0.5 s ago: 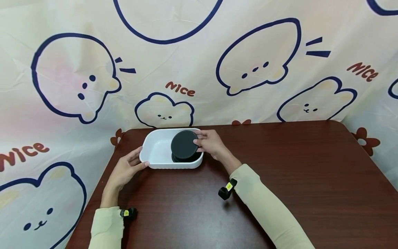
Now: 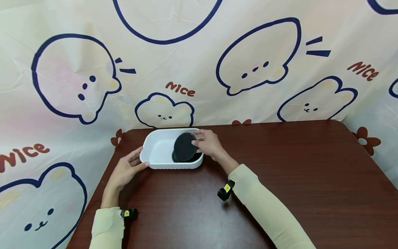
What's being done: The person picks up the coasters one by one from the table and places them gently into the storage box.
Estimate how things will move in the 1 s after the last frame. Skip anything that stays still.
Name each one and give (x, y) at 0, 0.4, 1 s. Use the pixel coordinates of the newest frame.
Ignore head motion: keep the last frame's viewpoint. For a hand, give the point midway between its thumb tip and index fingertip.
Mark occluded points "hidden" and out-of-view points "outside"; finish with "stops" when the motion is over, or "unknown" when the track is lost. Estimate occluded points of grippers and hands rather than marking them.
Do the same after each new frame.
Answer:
right hand: (188, 138) (187, 136) (207, 135)

